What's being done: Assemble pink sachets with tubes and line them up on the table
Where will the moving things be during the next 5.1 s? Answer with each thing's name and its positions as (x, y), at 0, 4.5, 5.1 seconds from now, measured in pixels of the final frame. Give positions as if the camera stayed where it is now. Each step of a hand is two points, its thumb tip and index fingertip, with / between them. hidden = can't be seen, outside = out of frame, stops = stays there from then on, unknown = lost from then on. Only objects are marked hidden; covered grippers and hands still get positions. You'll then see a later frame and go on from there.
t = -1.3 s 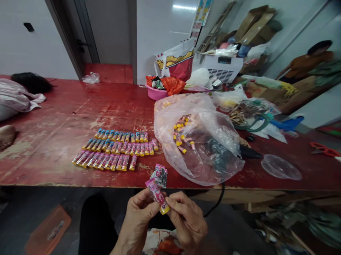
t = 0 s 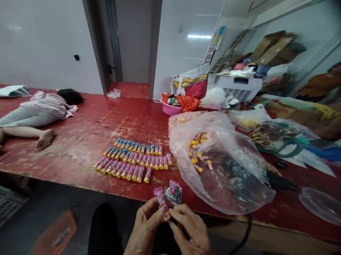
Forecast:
pink and clear sachet: hidden (155, 186) (163, 189)
right hand: (177, 221)/(171, 215) (159, 193)/(159, 191) (168, 190)/(166, 192)

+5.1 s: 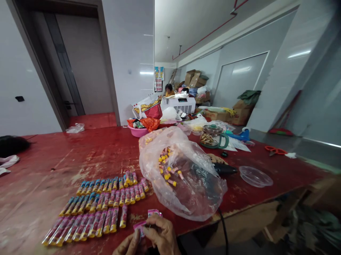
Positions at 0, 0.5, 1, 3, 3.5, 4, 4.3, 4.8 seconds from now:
pink and clear sachet: (140, 229) (139, 220) (146, 227) hidden (131, 224) (125, 233) (126, 235) (128, 230)
pink tube with yellow cap: hidden hidden hidden (172, 181) (157, 230) (146, 242) (143, 243) (144, 240)
right hand: (145, 228)/(144, 231) (153, 216)/(155, 222) (151, 224)/(151, 226) (174, 181)/(174, 182) (161, 235)/(155, 229) (151, 246)/(146, 234) (152, 248)/(145, 237) (153, 249)/(146, 239)

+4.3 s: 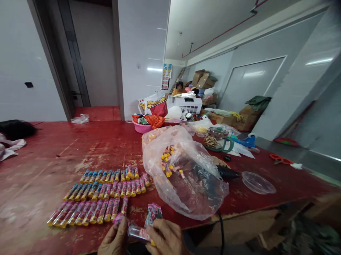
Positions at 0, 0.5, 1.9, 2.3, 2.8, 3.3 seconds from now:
pink and clear sachet: (128, 226) (130, 221) (141, 232) (139, 232) (144, 239) (144, 236)
pink tube with yellow cap: (145, 235) (145, 232) (148, 243) (145, 242) (148, 254) (146, 250)
left hand: (125, 221)/(125, 219) (132, 224)/(127, 221) (148, 246)/(148, 231) (145, 239)/(147, 228) (146, 246)/(151, 232) (146, 243)/(152, 232)
right hand: (153, 240)/(147, 230) (153, 241)/(147, 231) (162, 251)/(152, 244) (158, 245)/(150, 245) (159, 254)/(146, 219) (152, 245)/(147, 215)

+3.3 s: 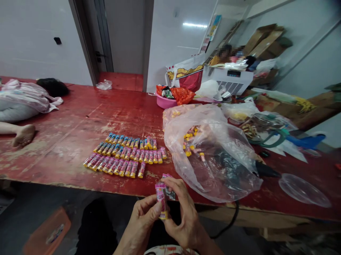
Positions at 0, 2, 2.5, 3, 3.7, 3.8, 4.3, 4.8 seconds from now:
right hand: (168, 206)/(167, 183) (176, 205)/(170, 191) (172, 207)/(163, 192) (171, 216)/(165, 192) (170, 211)/(166, 189) (170, 210)/(166, 189) (172, 212)/(166, 189) (169, 212)/(164, 186)

